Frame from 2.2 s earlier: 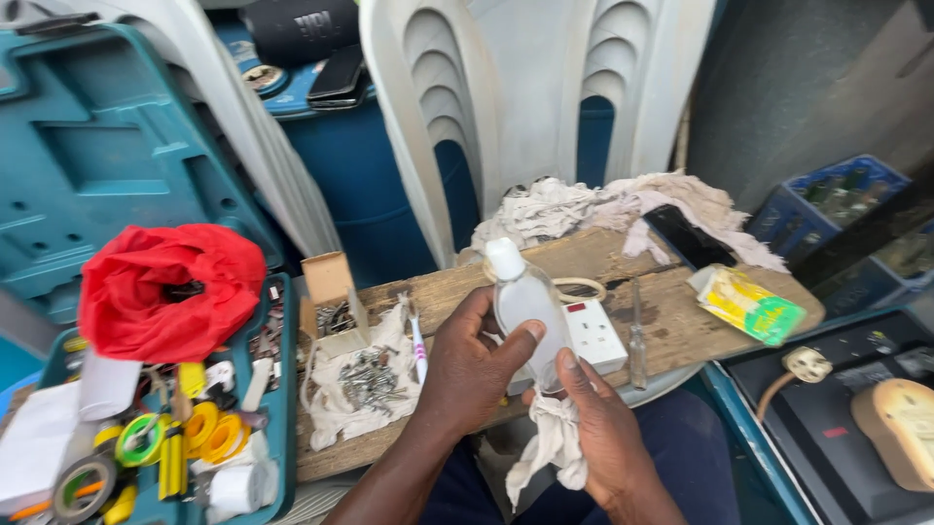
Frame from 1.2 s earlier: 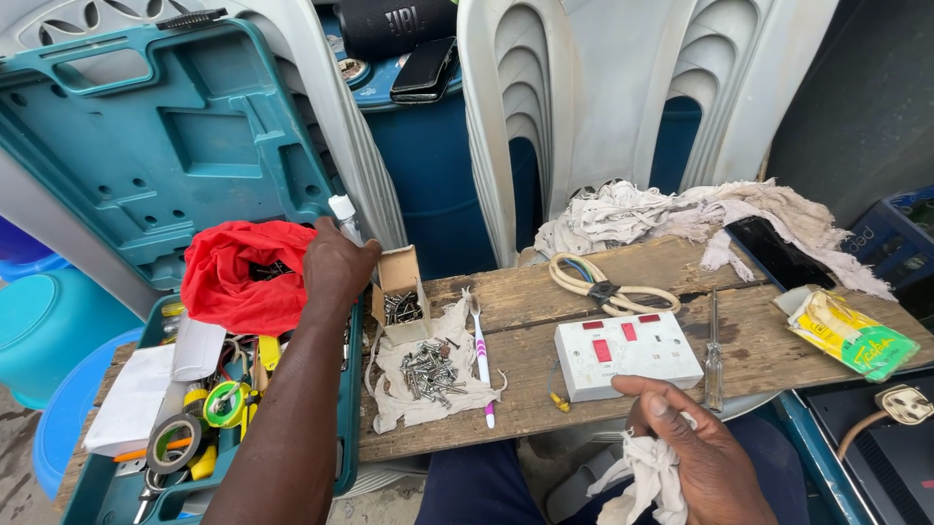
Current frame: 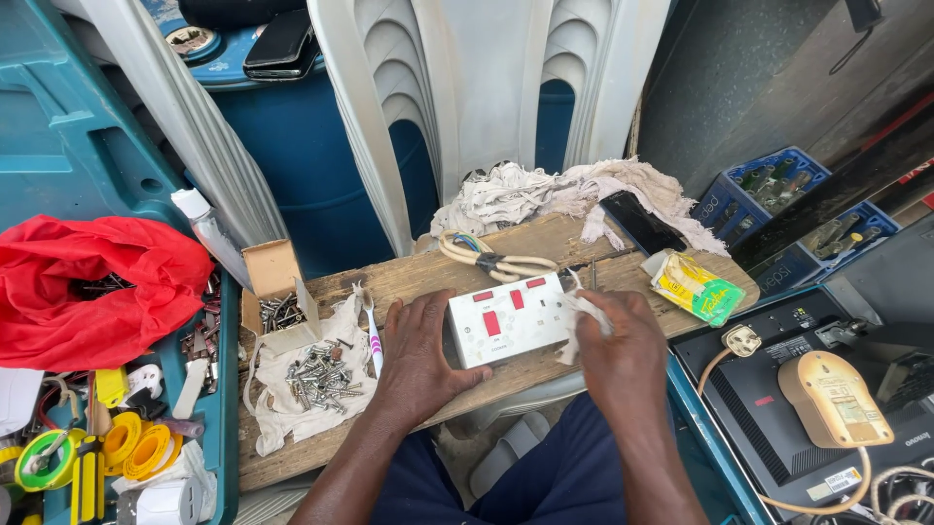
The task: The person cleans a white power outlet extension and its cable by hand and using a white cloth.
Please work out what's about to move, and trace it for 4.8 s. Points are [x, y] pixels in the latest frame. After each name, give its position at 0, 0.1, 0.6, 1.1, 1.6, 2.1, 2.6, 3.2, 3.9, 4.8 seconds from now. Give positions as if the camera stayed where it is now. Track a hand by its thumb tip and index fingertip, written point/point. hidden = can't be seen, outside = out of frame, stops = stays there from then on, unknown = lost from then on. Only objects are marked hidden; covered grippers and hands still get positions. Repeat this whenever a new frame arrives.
small white wiping cloth: [582, 316] [560, 307] [501, 321] [554, 319] [471, 315] [453, 299] [506, 310] [496, 290] [532, 324] [522, 302]
left hand: [491, 372]/[453, 290] [485, 365]/[451, 286] [484, 363]/[449, 286] [485, 365]/[449, 289] [470, 353]/[452, 289] [471, 349]/[447, 291] [481, 370]/[453, 294] stops
right hand: [586, 320]/[580, 297] [555, 310]/[553, 287] [489, 348]/[482, 331] [555, 332]/[555, 314] [474, 324]/[477, 298] [452, 310]/[452, 302] [504, 310]/[508, 300] [500, 301]/[498, 291] [544, 316]/[541, 305] [529, 296]/[528, 288]

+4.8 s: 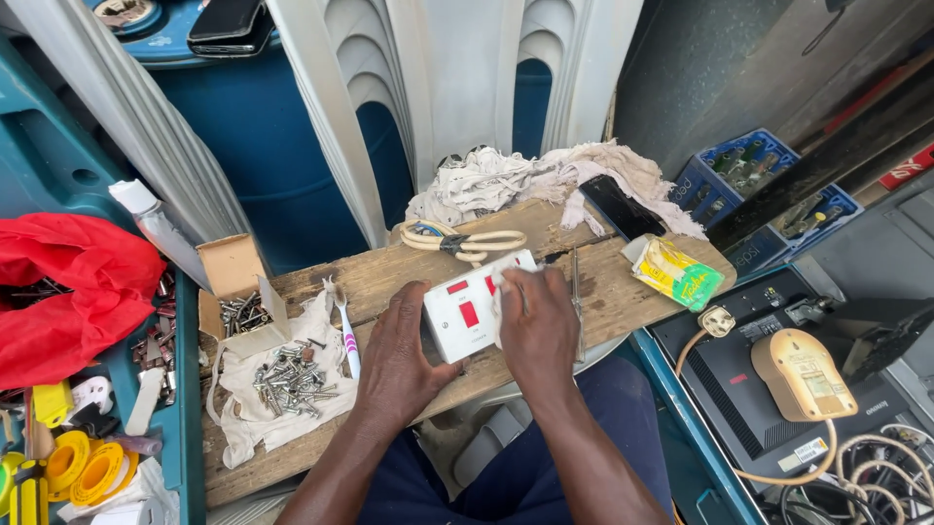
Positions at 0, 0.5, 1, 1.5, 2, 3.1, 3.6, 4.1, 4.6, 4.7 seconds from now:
small white wiping cloth: [502, 292] [487, 274] [488, 301] [513, 313] [450, 378] [526, 320] [522, 278] [518, 298] [565, 297] [535, 298]
right hand: [509, 286]/[508, 278] [508, 267]/[491, 267] [496, 319]/[494, 301] [526, 321]/[521, 302] [462, 360]/[452, 343] [539, 303]/[535, 293] [530, 259]/[529, 252] [534, 287]/[524, 271] [561, 315]/[565, 280] [532, 318]/[530, 293]

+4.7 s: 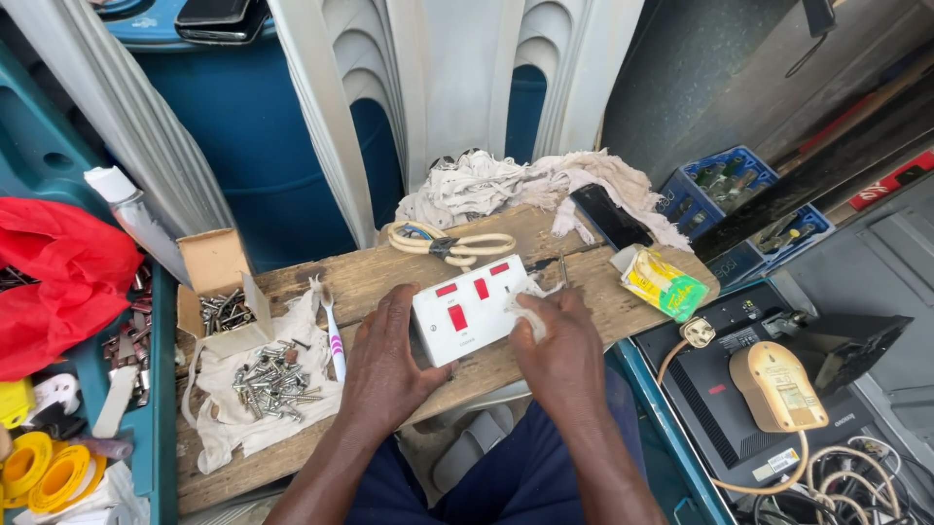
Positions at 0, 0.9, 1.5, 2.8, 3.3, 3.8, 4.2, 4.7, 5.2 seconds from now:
small white wiping cloth: [527, 306] [502, 260] [526, 251] [535, 296] [534, 305] [543, 306] [540, 310] [541, 309] [549, 302]
white power outlet with red switches and coiled cable: [471, 309] [468, 314] [481, 311] [481, 325] [477, 330] [484, 329] [484, 329] [485, 329] [496, 327]
thin blue wire with yellow clips: hidden hidden hidden [406, 304] [264, 321] [336, 307] [383, 298] [138, 310] [71, 368]
left hand: [453, 366]/[417, 288] [446, 362]/[418, 285] [439, 355]/[424, 277] [401, 309]/[405, 307] [236, 292]/[245, 290] [407, 342]/[426, 284] [377, 290]/[397, 289] [102, 309]/[125, 282] outside
right hand: [524, 326]/[522, 301] [505, 275]/[501, 267] [537, 249]/[527, 249] [541, 301]/[532, 299] [546, 324]/[534, 309] [553, 326]/[539, 307] [553, 329]/[539, 309] [554, 330]/[541, 308] [564, 321]/[552, 299]

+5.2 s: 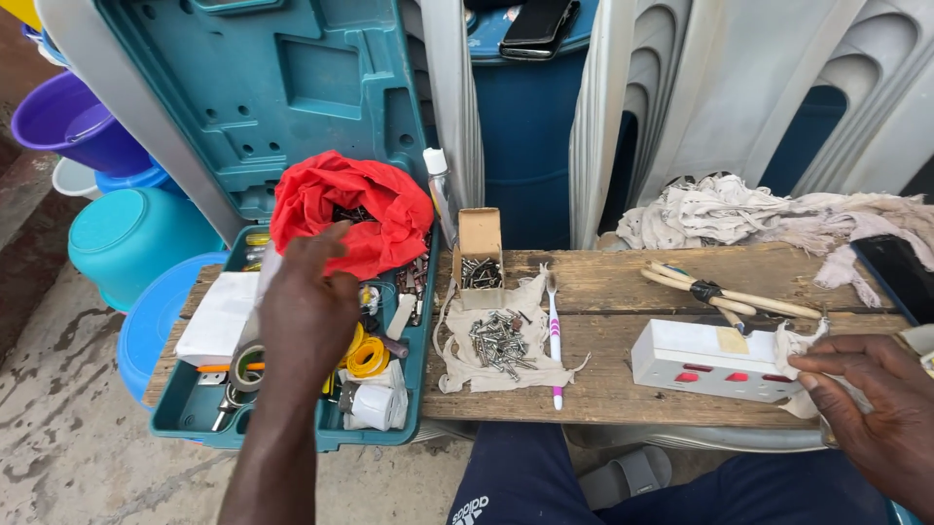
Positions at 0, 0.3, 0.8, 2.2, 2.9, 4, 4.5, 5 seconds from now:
small white wiping cloth: [795, 354] [796, 357] [663, 341] [727, 321] [698, 326] [682, 291] [723, 323] [697, 344]
white power outlet with red switches and coiled cable: [715, 362] [709, 362] [729, 355] [689, 354] [663, 337] [686, 344] [700, 335] [677, 329]
thin blue wire with yellow clips: [395, 285] [366, 301] stops
left hand: [337, 276]/[345, 222] [651, 402]/[619, 301] [671, 376]/[657, 334] [693, 377]/[661, 342] [694, 397]/[642, 285] [735, 403]/[685, 278] [732, 399]/[698, 285] [686, 384]/[659, 282]
right hand: [814, 381]/[801, 352] [802, 380]/[793, 353] [676, 358]/[661, 360] [734, 336]/[724, 320] [701, 325]/[684, 304] [686, 302]/[699, 298] [705, 356]/[706, 348] [693, 345]/[685, 345]

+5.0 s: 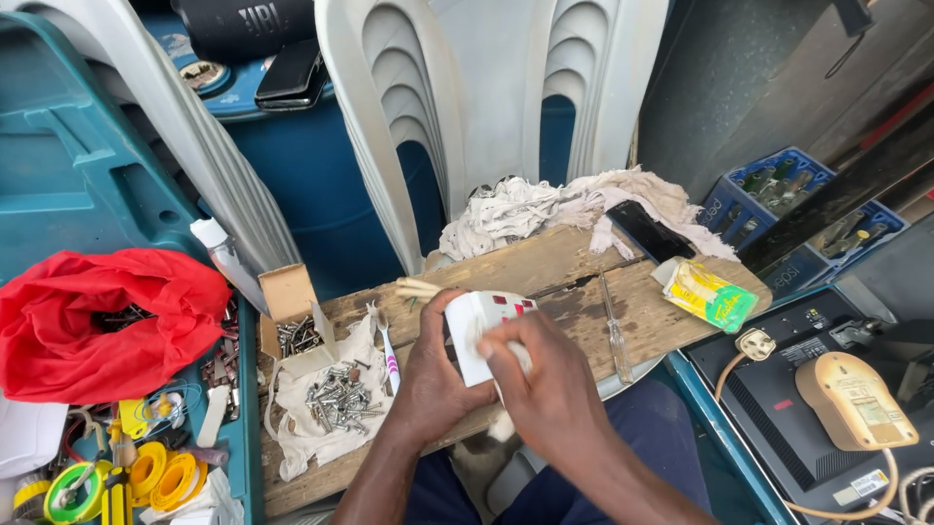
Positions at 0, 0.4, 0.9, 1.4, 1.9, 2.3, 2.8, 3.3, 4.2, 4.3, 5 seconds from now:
small white wiping cloth: [496, 343] [475, 330] [473, 367] [448, 389] [482, 377] [510, 360] [472, 382] [549, 349] [564, 332] [535, 344] [545, 345]
white power outlet with red switches and coiled cable: [485, 332] [480, 342] [483, 351] [479, 353] [503, 339] stops
left hand: [502, 380]/[461, 294] [497, 389]/[448, 307] [479, 396]/[440, 317] [459, 395]/[428, 317] [485, 381]/[441, 320] [494, 392]/[464, 315] [479, 369]/[460, 313] [500, 398]/[460, 321] stops
right hand: [490, 346]/[490, 346] [470, 332]/[467, 334] [471, 375]/[473, 374] [450, 402]/[452, 394] [480, 392]/[481, 374] [514, 371]/[513, 358] [474, 392]/[474, 381] [552, 351]/[550, 349] [570, 339]/[566, 335] [535, 348]/[538, 345] [541, 342]/[543, 337]

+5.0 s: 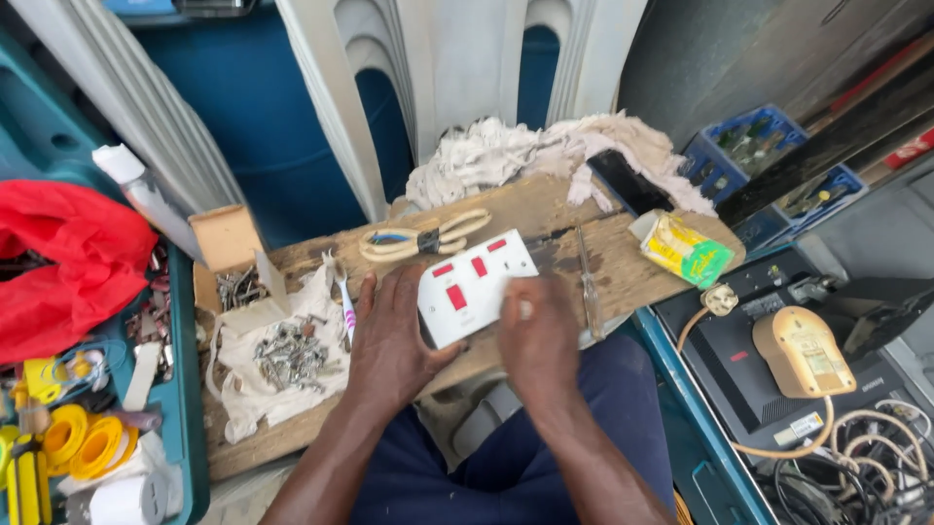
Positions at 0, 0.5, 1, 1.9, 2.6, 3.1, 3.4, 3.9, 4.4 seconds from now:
small white wiping cloth: [517, 299] [471, 300] [455, 265] [473, 287] [466, 277] [461, 274] [466, 281] [458, 275] [453, 266]
right hand: [512, 296]/[515, 290] [481, 302]/[477, 296] [459, 268]/[468, 281] [489, 305]/[485, 304] [474, 286]/[483, 292] [466, 282]/[475, 291] [478, 294]/[479, 298] [463, 284]/[474, 291] [459, 276]/[464, 282]

